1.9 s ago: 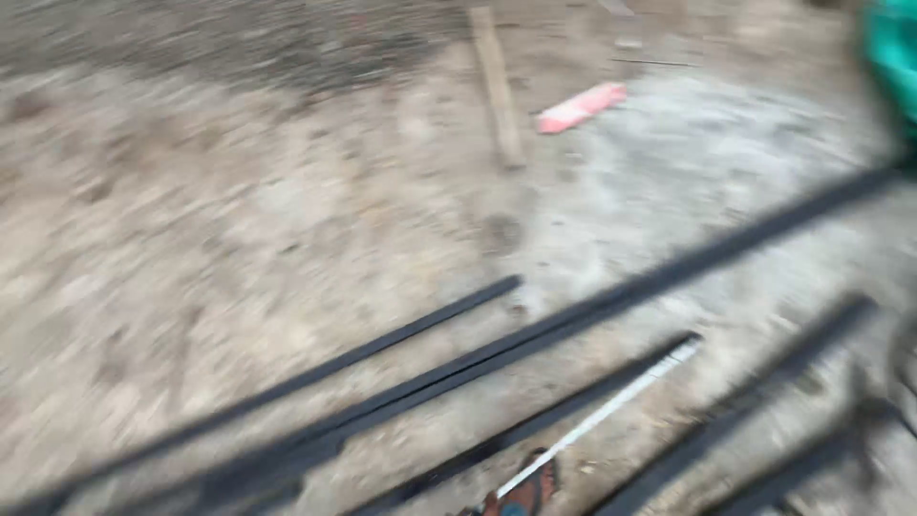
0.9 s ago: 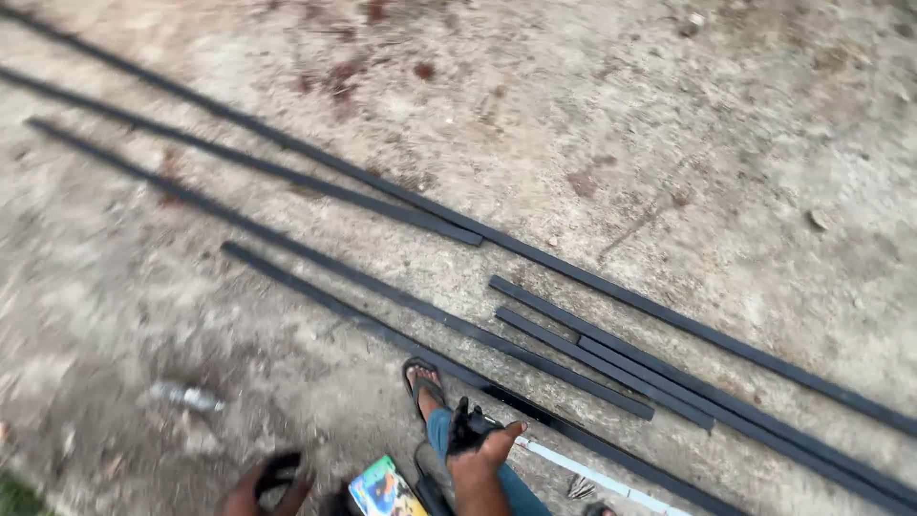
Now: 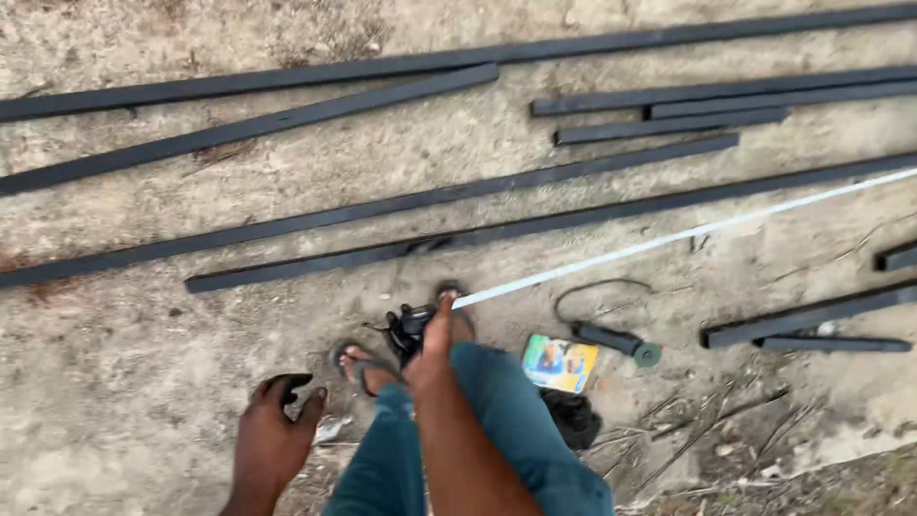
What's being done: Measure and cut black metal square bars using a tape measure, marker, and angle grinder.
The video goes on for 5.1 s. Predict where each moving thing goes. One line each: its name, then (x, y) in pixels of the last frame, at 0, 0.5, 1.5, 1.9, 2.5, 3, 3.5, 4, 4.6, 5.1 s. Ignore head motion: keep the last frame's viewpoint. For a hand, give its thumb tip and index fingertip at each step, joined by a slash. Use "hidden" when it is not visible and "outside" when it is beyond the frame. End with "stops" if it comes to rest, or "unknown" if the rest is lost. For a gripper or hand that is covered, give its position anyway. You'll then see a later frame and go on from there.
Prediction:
tape measure: (420, 321) (354, 320) (327, 263) (257, 270) (183, 274) (189, 268) (232, 258) (246, 259) stops
small marker: hidden hidden hidden hidden hidden hidden hidden hidden (354, 280) (353, 259)
left hand: (317, 411)/(304, 393) (340, 313)/(332, 298) (338, 268)/(329, 242) (267, 276)/(262, 252) (199, 280)/(175, 249) (205, 278)/(192, 251) (247, 270)/(236, 253) (259, 272)/(244, 249) stops
right hand: (451, 301)/(418, 310) (391, 313)/(388, 312) (365, 271)/(364, 279) (469, 309)/(480, 301) (365, 278)/(362, 242) (403, 262)/(395, 241) (442, 248)/(437, 224) (356, 294)/(357, 282) (350, 286)/(351, 279) (353, 261)/(350, 255)

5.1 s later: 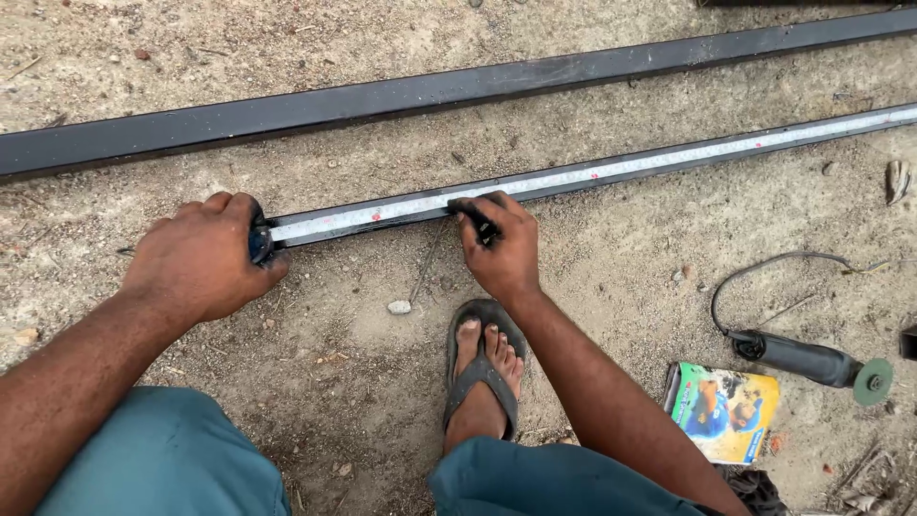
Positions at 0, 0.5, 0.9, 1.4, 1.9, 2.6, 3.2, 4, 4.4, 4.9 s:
tape measure: (259, 241) (274, 240) (392, 207) (409, 203) (413, 210) (414, 211) (414, 212) (407, 213) (412, 208) (443, 224)
small marker: (466, 211) (456, 225) (452, 223) (523, 213) (535, 198) (535, 197) (528, 200) (549, 327) (557, 362) hidden
left hand: (283, 272)/(239, 226) (302, 260)/(263, 249) (401, 219)/(370, 203) (398, 228)/(372, 194) (400, 231)/(372, 195) (407, 238)/(374, 198) (402, 235)/(375, 197) (409, 230)/(371, 192) (406, 222)/(376, 196) (450, 233)/(419, 220)
right hand: (464, 216)/(459, 204) (455, 232)/(444, 210) (452, 235)/(436, 206) (503, 213)/(505, 192) (524, 196)/(529, 187) (528, 193)/(528, 192) (525, 195)/(527, 192) (548, 319)/(547, 321) (559, 374)/(551, 358) (630, 177)/(592, 177)

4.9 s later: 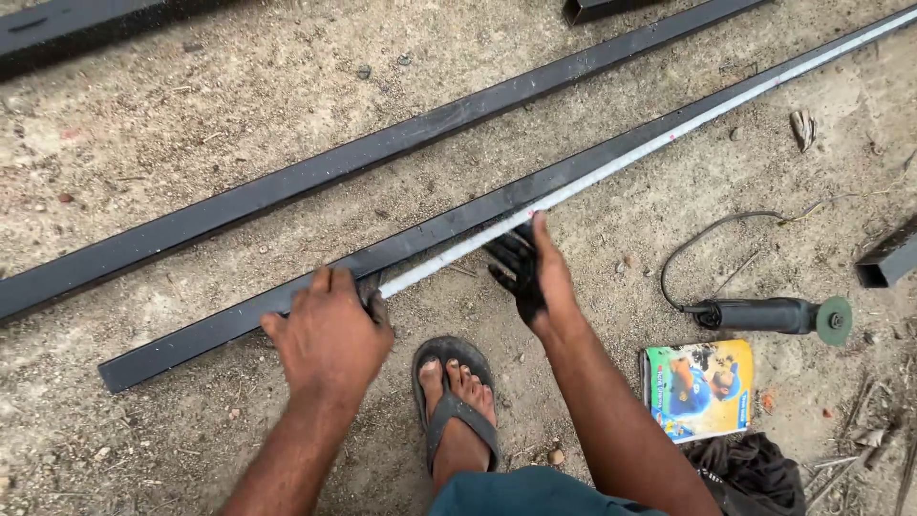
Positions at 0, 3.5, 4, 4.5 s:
angle grinder with green disc: (774, 315) (791, 339) (686, 322) (532, 298)
left hand: (374, 302)/(343, 294) (492, 350)/(477, 316) unknown
right hand: (537, 217)/(507, 221) (750, 373)/(749, 366) unknown

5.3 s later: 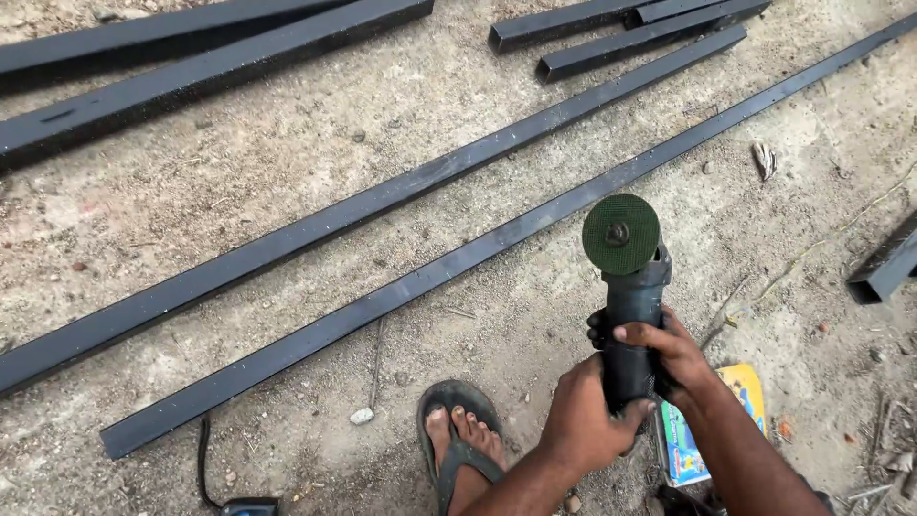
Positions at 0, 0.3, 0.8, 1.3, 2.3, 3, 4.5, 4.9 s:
long black square metal bar: (502, 238) (502, 238) (492, 235) (529, 224) (519, 245) (511, 245) stops
angle grinder with green disc: (632, 301) (643, 298) (650, 322) (623, 345) (679, 310) (578, 314) (568, 304) (570, 300)
left hand: (648, 408)/(618, 373) (650, 410)/(607, 371) (341, 352)/(312, 327) (468, 310)/(437, 272) (647, 409)/(661, 396) (324, 361)/(330, 351) stops
right hand: (621, 334)/(611, 308) (615, 332)/(631, 308) (627, 347)/(638, 322) (603, 368)/(612, 331) (649, 322)/(657, 316) (571, 339)/(578, 296) (560, 332)/(572, 289) (563, 329)/(573, 286)

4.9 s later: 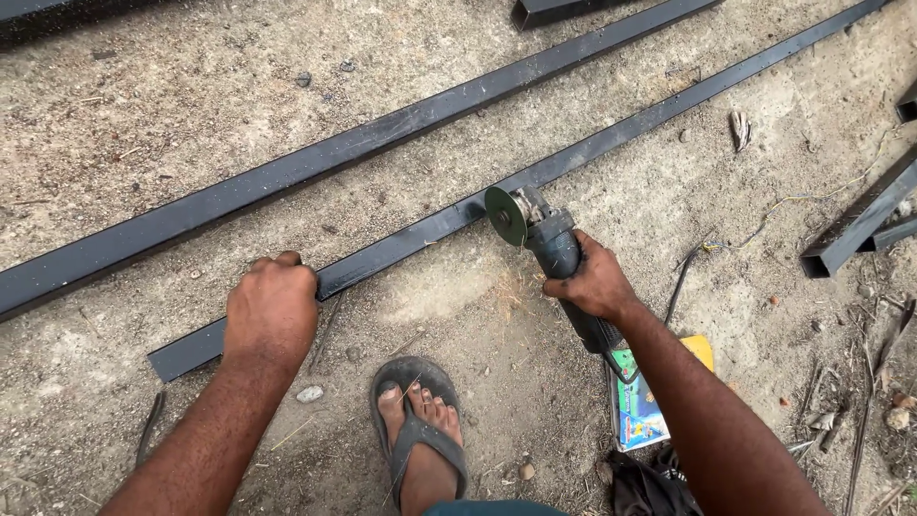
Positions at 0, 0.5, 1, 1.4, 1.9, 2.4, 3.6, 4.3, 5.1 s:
long black square metal bar: (499, 196) (500, 198) (508, 199) (514, 194) (516, 196) (516, 196) (517, 196) (520, 198) (532, 194)
angle grinder with green disc: (559, 258) (561, 259) (557, 258) (558, 256) (555, 257) (559, 257) (561, 249) (561, 248) (584, 270)
left hand: (284, 299)/(297, 300) (286, 293)/(298, 296) (293, 296)/(308, 292) (301, 293)/(312, 288) (296, 295)/(314, 293) (302, 294)/(315, 291) (304, 296)/(322, 292) (304, 289)/(320, 289) (320, 318)/(325, 295)
right hand: (548, 288)/(564, 243) (548, 291)/(566, 250) (546, 289)/(564, 245) (546, 289)/(565, 243) (543, 289)/(569, 239) (548, 289)/(569, 244) (551, 283)/(570, 235) (550, 281)/(571, 235) (579, 310)/(602, 257)

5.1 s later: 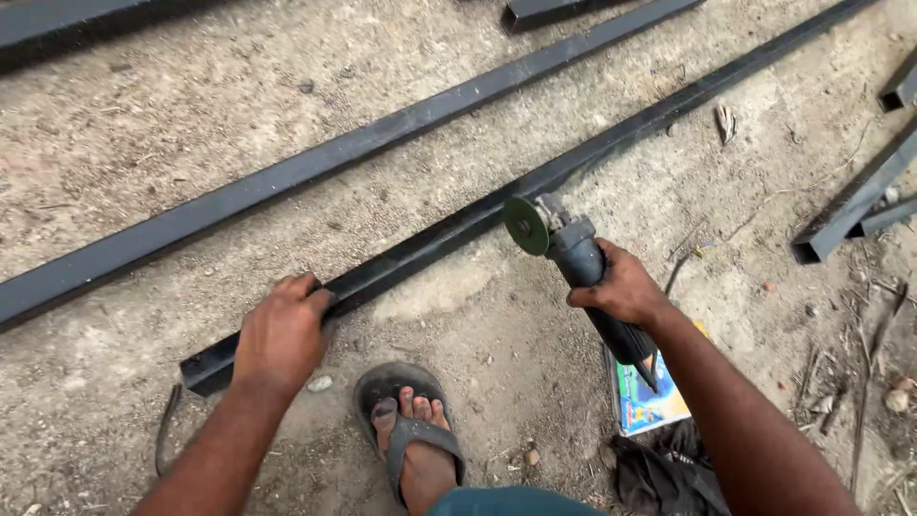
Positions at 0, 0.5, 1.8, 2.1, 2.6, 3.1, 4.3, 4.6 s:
angle grinder with green disc: (577, 264) (573, 262) (568, 261) (563, 257) (563, 255) (564, 253) stops
right hand: (575, 302)/(594, 250) (567, 298)/(582, 251) (562, 297)/(576, 251) (556, 293)/(572, 252) (558, 292)/(572, 249) (558, 290)/(575, 245) (560, 285)/(573, 237) (560, 283)/(572, 235)

